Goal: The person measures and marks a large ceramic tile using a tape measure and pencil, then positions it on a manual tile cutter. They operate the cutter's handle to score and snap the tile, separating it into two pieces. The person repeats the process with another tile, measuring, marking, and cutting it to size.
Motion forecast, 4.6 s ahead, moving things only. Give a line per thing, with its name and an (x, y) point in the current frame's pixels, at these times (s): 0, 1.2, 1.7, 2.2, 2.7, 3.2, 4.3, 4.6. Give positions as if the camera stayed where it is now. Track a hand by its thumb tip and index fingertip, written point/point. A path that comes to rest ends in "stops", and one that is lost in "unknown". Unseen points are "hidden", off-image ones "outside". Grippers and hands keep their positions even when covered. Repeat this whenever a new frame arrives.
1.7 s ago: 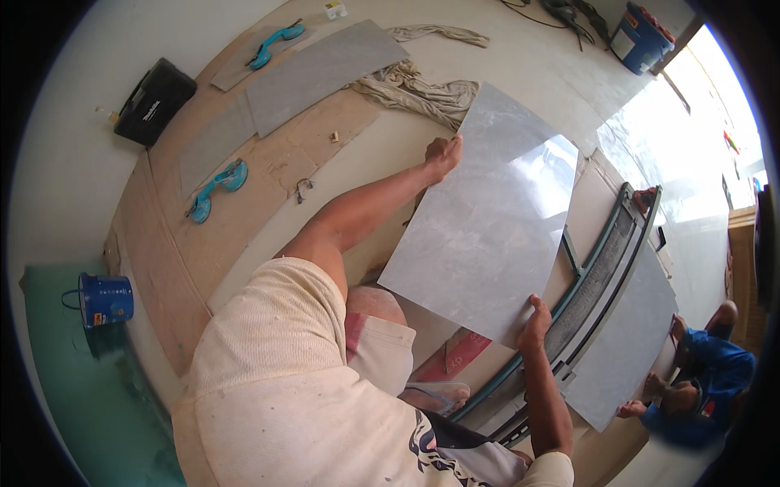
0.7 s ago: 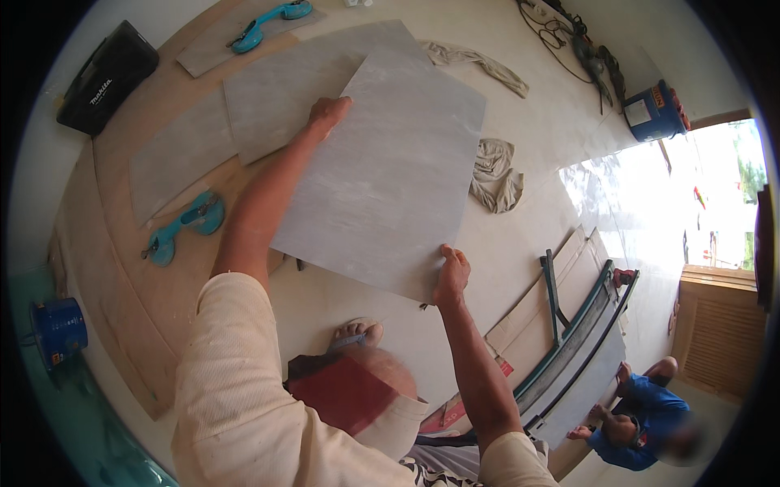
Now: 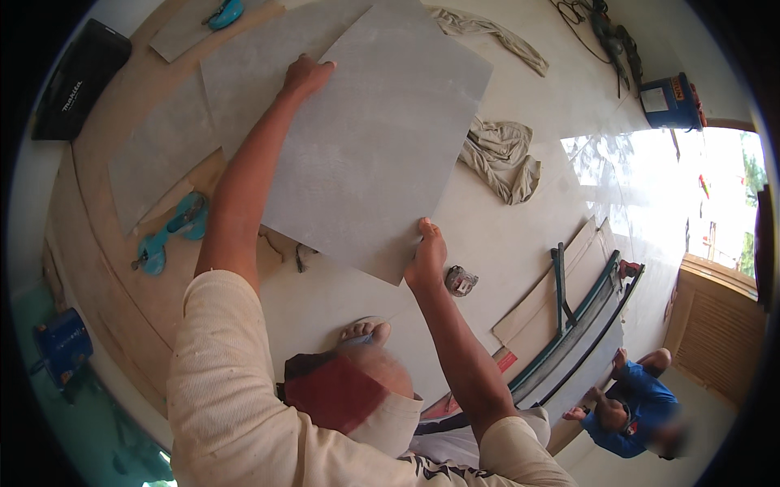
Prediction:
large gray ceramic tile: (372, 136) (322, 98) (323, 78) (350, 58) (350, 58) (350, 58) hidden hidden
tape measure: (459, 281) (459, 281) (458, 283) (502, 299) hidden hidden hidden hidden
left hand: (334, 65)/(310, 64) (267, 164)/(265, 170) (249, 138)/(233, 145) (404, 228)/(393, 203) outside/(631, 485) unknown
right hand: (424, 220)/(417, 223) (366, 184)/(361, 185) (446, 295)/(471, 267) (487, 308)/(495, 285) unknown

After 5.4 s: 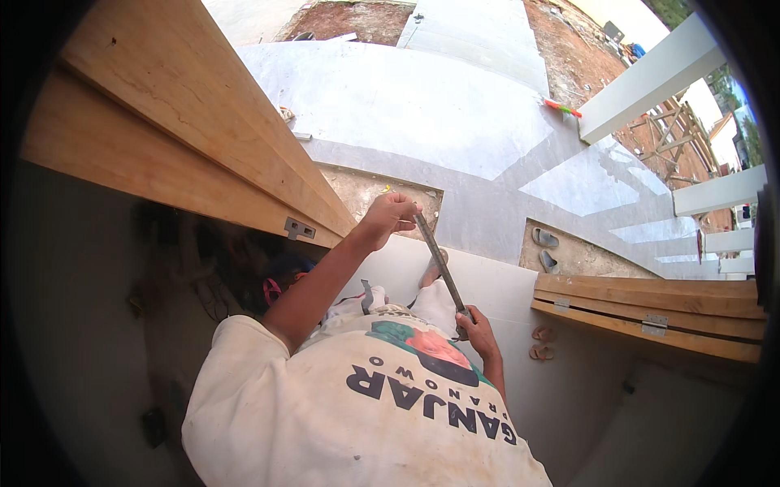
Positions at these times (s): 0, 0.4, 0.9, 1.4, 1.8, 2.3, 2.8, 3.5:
tape measure: (464, 326) (508, 201) (460, 89) (399, 25) (350, 7) (309, 2) (288, 45) (285, 89)
left hand: (419, 206)/(411, 206) (390, 109)/(388, 110) (291, 94)/(290, 97) (251, 111)/(252, 114) (218, 144)/(218, 149) (194, 143)/(195, 144) (223, 181)/(224, 181) (248, 209)/(248, 209)
right hand: (458, 314)/(458, 315) (497, 203)/(499, 214) (455, 101)/(464, 107) (403, 45)/(412, 46) (364, 28)/(372, 27) (338, 18)/(346, 15) (309, 50)/(315, 44) (290, 88)/(295, 83)

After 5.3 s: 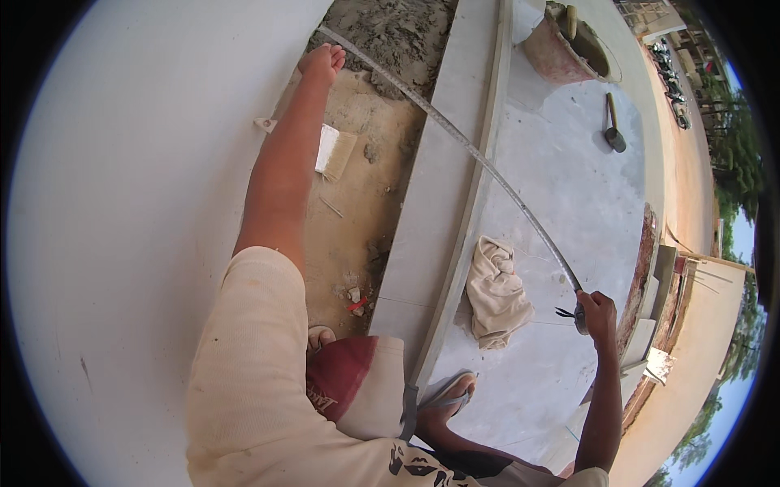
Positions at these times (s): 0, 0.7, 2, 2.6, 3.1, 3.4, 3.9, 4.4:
tape measure: (583, 318) (598, 280) (570, 248) (567, 252) (565, 253) (563, 252) (560, 255) (579, 302)
left hand: (327, 46)/(330, 48) (341, 36)/(345, 40) (334, 38)/(334, 43) (333, 39)/(333, 42) (333, 38)/(335, 43) (333, 39)/(333, 43) (332, 40)/(332, 43) (326, 45)/(327, 49)
right hand: (581, 296)/(584, 310) (600, 268)/(602, 282) (570, 229)/(574, 248) (569, 233)/(571, 250) (567, 234)/(569, 251) (565, 233)/(568, 251) (561, 235)/(564, 252) (574, 284)/(576, 298)

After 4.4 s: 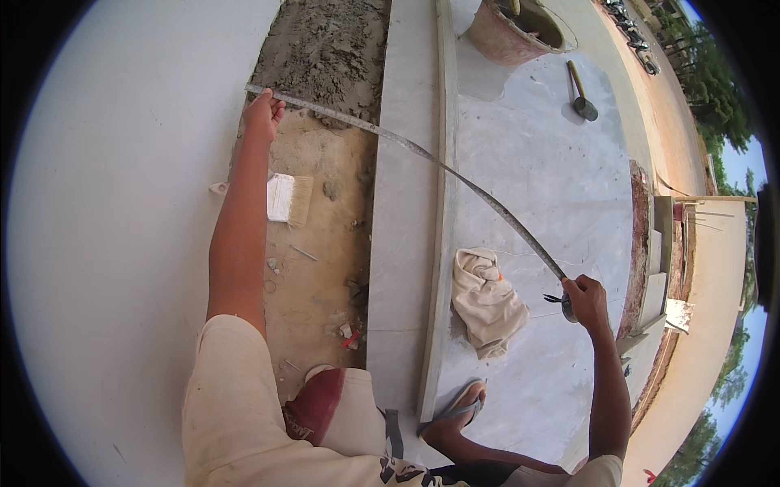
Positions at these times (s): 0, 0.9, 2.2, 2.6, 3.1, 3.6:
left hand: (269, 88)/(271, 92) outside unknown
right hand: (566, 282)/(572, 294) outside/(649, 480) unknown

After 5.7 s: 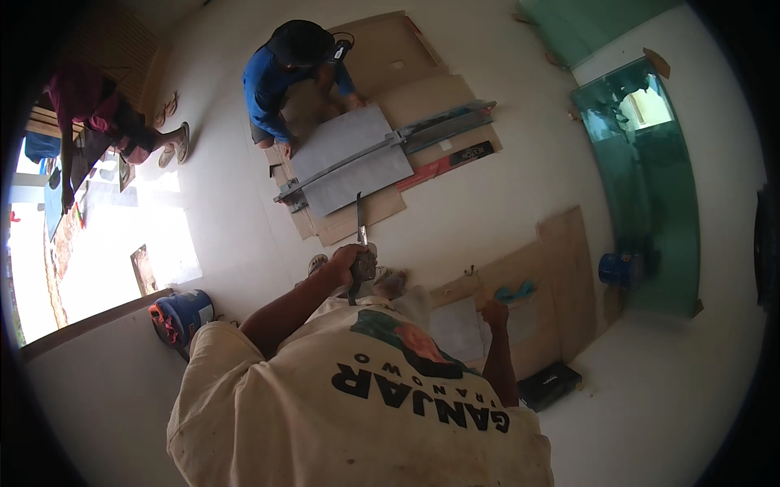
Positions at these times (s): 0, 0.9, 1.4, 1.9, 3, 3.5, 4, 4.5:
tape measure: (363, 264) (428, 194) (442, 185) (474, 176) (409, 205) (367, 221) (330, 241) (324, 236)
left hand: (356, 248)/(361, 251) (419, 181)/(424, 181) (428, 177)/(427, 174) (457, 173)/(458, 171) (399, 195)/(404, 200) (362, 212)/(366, 216) (325, 232)/(329, 236) (319, 226)/(322, 230)
right hand: (479, 297)/(478, 299) (497, 192)/(498, 197) (476, 122)/(480, 125) (461, 108)/(465, 111) (372, 171)/(381, 173) (334, 168)/(340, 171) (325, 178)/(329, 180) (408, 170)/(413, 169)

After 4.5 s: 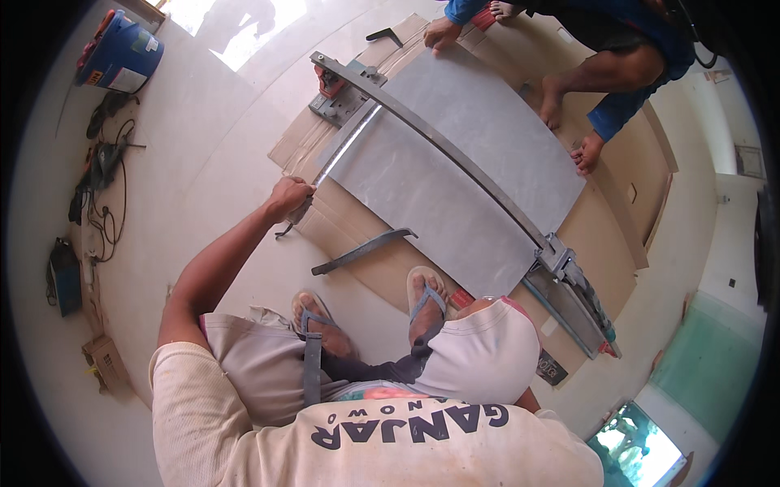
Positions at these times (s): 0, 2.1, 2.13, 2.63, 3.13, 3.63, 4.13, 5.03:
tape measure: (297, 207) (339, 152) (341, 150) (323, 160) (315, 165) (321, 168) (336, 170) (331, 164)
thin dark marking pencil: hidden (491, 256) (489, 254) (478, 217) (453, 175) (477, 160) (469, 191) (509, 237)
left hand: (314, 188)/(310, 196) (351, 134)/(345, 140) (353, 132)/(347, 138) (337, 142)/(328, 149) (330, 147)/(323, 154) (336, 149)/(331, 159) (352, 150)/(349, 157) (343, 147)/(341, 153)
right hand: (496, 314)/(499, 321) (485, 276)/(483, 271) (484, 273)/(481, 269) (482, 230)/(473, 235) (457, 190)/(448, 190) (476, 177)/(467, 177) (470, 206)/(463, 208) (503, 249)/(498, 247)

